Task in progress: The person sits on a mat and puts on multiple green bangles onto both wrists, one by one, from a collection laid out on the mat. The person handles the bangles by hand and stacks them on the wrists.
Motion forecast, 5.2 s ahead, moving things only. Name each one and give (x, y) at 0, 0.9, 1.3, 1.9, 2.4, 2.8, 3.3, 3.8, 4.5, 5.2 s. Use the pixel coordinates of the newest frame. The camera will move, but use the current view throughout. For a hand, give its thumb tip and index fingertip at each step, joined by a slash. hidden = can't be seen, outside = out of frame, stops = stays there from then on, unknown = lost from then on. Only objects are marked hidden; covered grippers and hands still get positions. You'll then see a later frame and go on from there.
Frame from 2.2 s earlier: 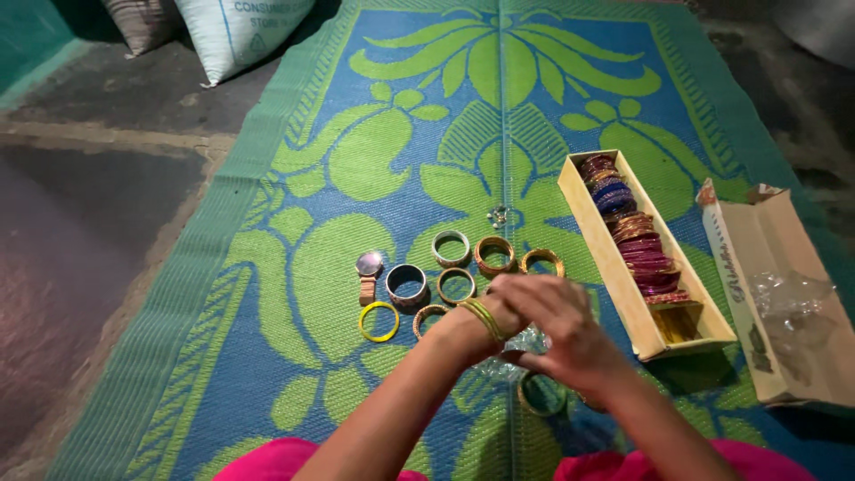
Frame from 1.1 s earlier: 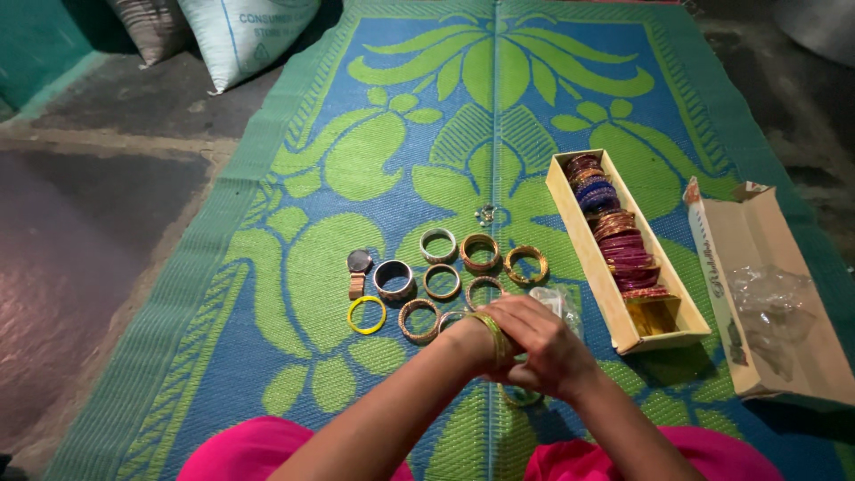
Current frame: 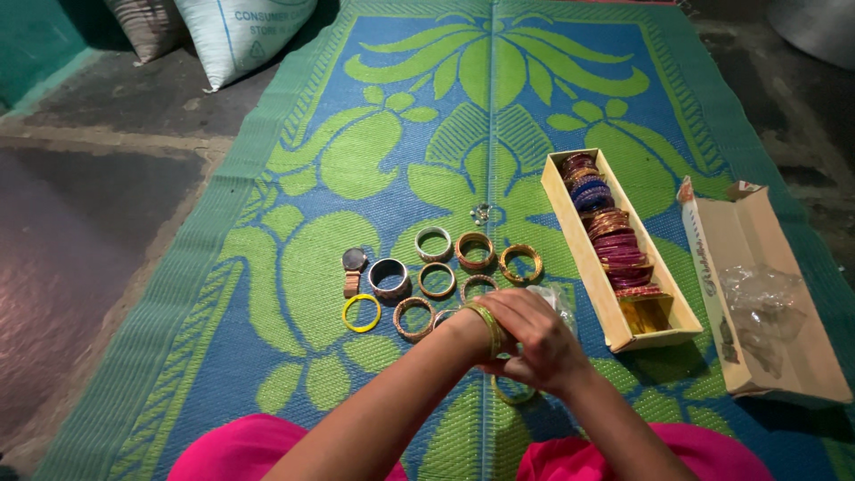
green bangle set: (485, 327) (425, 346) (394, 347) (404, 349) (409, 352) (410, 353) (411, 354) (411, 354) (417, 356) (423, 356)
green bangle set: (513, 387) (513, 387) (513, 387) (499, 381) (496, 381) (496, 383) (499, 383) (499, 383) (498, 374) (502, 342)
left hand: (499, 360)/(516, 354) (485, 325)/(494, 313) (460, 303)/(462, 298) (466, 315)/(461, 317) (473, 319)/(463, 322) (471, 322)/(465, 325) (470, 322)/(467, 325) (472, 322)/(477, 320) (477, 330)/(481, 330) (483, 315)/(482, 319)
right hand: (471, 364)/(478, 298) (489, 338)/(494, 286) (504, 352)/(505, 341) (497, 409)/(514, 394) (497, 412)/(510, 392) (502, 415)/(513, 397) (510, 407)/(514, 397) (508, 406)/(514, 394) (505, 394)/(511, 389) (506, 349)/(509, 350)

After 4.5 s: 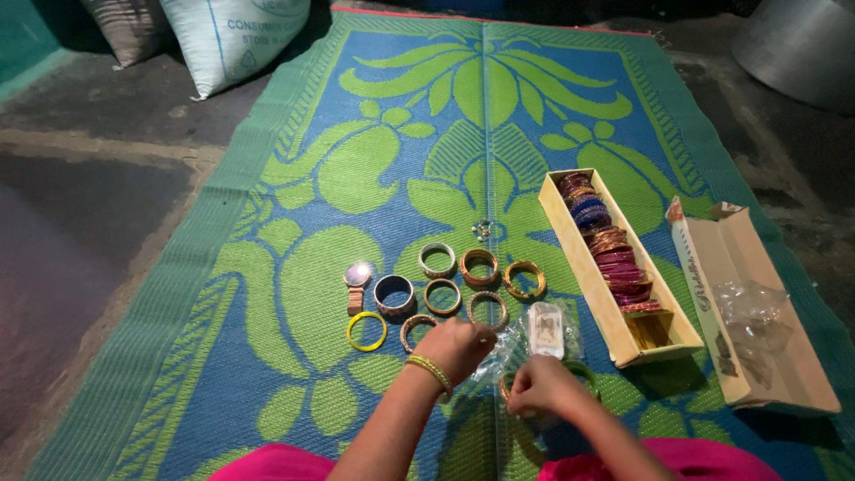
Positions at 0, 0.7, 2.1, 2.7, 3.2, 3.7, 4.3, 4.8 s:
green bangle set: (430, 373) (437, 373) (439, 367) (438, 365) (438, 365) (438, 367) (445, 373) (450, 379)
green bangle set: (508, 389) (516, 357) (505, 320) (506, 321) (507, 327) (514, 325) (509, 325) (506, 333)
left hand: (490, 345)/(494, 345) (497, 330)/(495, 335) (500, 324)/(502, 325) (497, 314)/(503, 317) (502, 315)/(505, 317) (495, 312)/(509, 313) (517, 324)/(536, 314) (525, 326)/(537, 310)
right hand: (515, 409)/(521, 404) (520, 364)/(521, 365) (502, 361)/(513, 298) (504, 354)/(511, 304) (505, 355)/(510, 317) (512, 346)/(508, 316) (513, 350)/(505, 334) (511, 358)/(501, 345)

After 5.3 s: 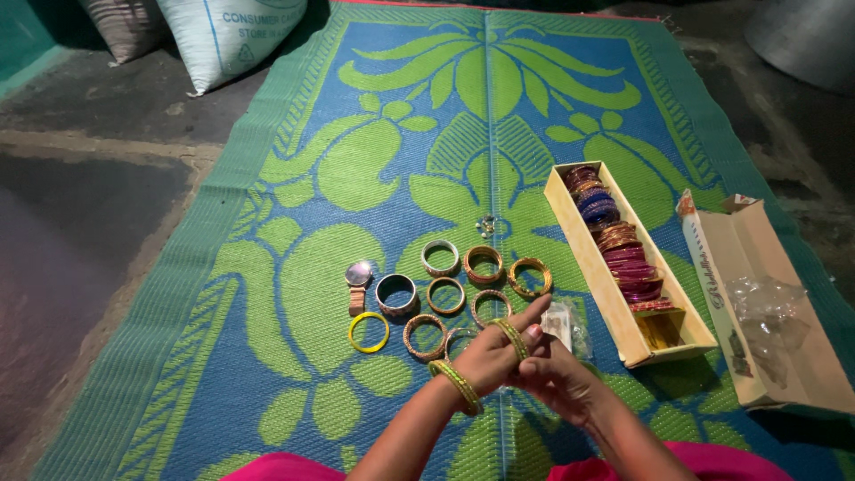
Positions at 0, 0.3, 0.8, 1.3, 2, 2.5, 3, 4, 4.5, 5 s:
green bangle set: (510, 337) (507, 334) (500, 329) (499, 334) (491, 340) (487, 338) (474, 356) (469, 359) (470, 360) (454, 377)
left hand: (540, 330)/(550, 296) (542, 325)/(538, 276) (536, 319)/(528, 272) (535, 324)/(527, 283) (533, 321)/(543, 293) (535, 317)/(543, 298) (536, 334)/(549, 308) (536, 343)/(547, 337) (531, 348)/(548, 341) (521, 357)/(541, 347)
right hand: (523, 365)/(506, 334) (530, 355)/(511, 333) (528, 345)/(512, 336) (525, 347)/(499, 342) (519, 350)/(502, 341) (515, 349)/(496, 334) (502, 367)/(487, 352) (493, 373)/(480, 347) (492, 374)/(479, 350) (482, 390)/(469, 360)

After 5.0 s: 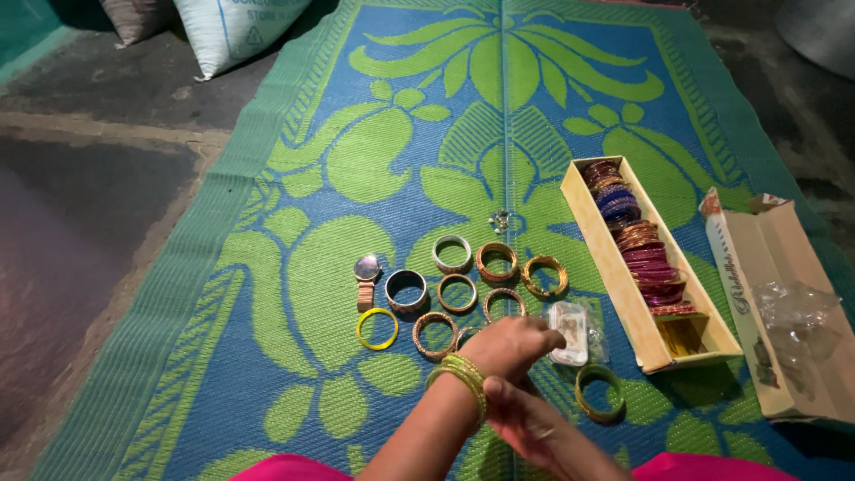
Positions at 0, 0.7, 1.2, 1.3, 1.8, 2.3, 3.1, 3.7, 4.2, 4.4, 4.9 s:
green bangle set: (465, 373) (472, 374) (470, 366) (464, 364) (455, 357) (455, 358) stops
green bangle set: (600, 393) (600, 393) (600, 393) (600, 393) (600, 393) (600, 393) (600, 391) (595, 391) (599, 389) (601, 383) (608, 329)
left hand: (535, 355)/(556, 345) (512, 372)/(532, 352) (525, 374)/(549, 336) (534, 336)/(546, 326) (518, 305)/(518, 296) (520, 335)/(528, 338) (506, 326)/(511, 327) (507, 325)/(512, 328) (506, 330)/(519, 332) (505, 332)/(525, 329) (523, 341)/(533, 297)
right hand: (495, 388)/(481, 356) (481, 410)/(472, 364) (487, 401)/(472, 355) (487, 399)/(473, 357) (522, 340)/(519, 326) (613, 343)/(611, 330) (590, 420)/(602, 394) (601, 409)/(604, 400) (605, 404)/(604, 390) (608, 398)/(608, 385) (603, 346)/(601, 341)

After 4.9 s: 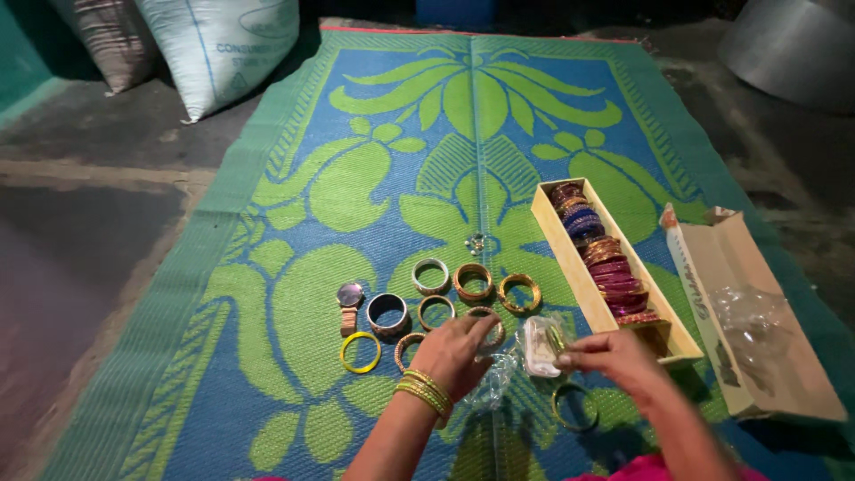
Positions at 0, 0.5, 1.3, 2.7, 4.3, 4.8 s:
green bangle set: (426, 386) (439, 401) (437, 401) (439, 405) (440, 399) (444, 399)
green bangle set: (557, 343) (508, 336) (509, 346) stops
left hand: (491, 360)/(497, 317) (516, 382)/(502, 299) (519, 381)/(510, 312) (524, 389)/(508, 318) stops
right hand: (570, 362)/(569, 357) (522, 350)/(514, 349) (523, 354)/(514, 335) (520, 360)/(515, 339) unknown

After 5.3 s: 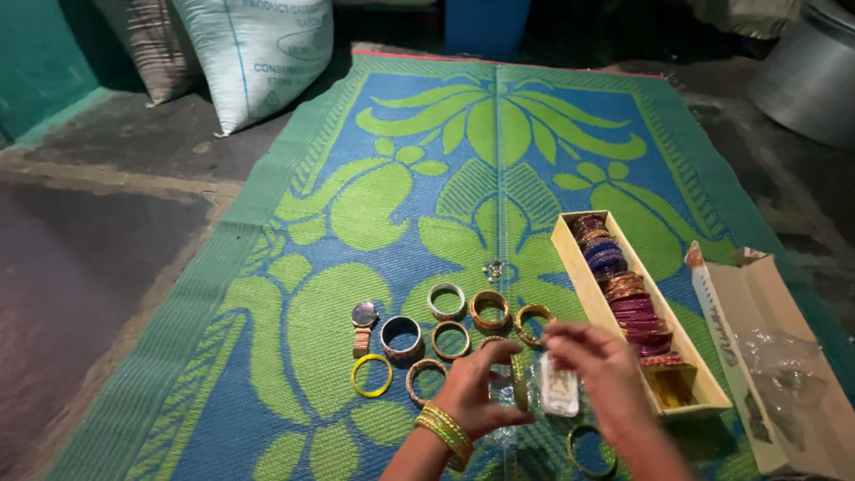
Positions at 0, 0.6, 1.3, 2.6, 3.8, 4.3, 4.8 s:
green bangle set: (448, 428) (441, 427) (435, 432) (444, 439) (427, 421) (416, 414) (425, 427)
green bangle set: (520, 382) (511, 389) (513, 407) (530, 419) (506, 402) (494, 382) (494, 384)
left hand: (533, 421)/(520, 347) (519, 423)/(513, 355) (513, 440)/(526, 370) (525, 418)/(544, 386) (497, 407)/(502, 380) (495, 396)/(500, 352) (506, 400)/(501, 355)
right hand: (557, 342)/(554, 331) (503, 388)/(493, 377) (497, 408)/(489, 412) (495, 426)/(485, 408) (491, 412)/(481, 397) (490, 398)/(481, 384) (490, 397)/(480, 384)

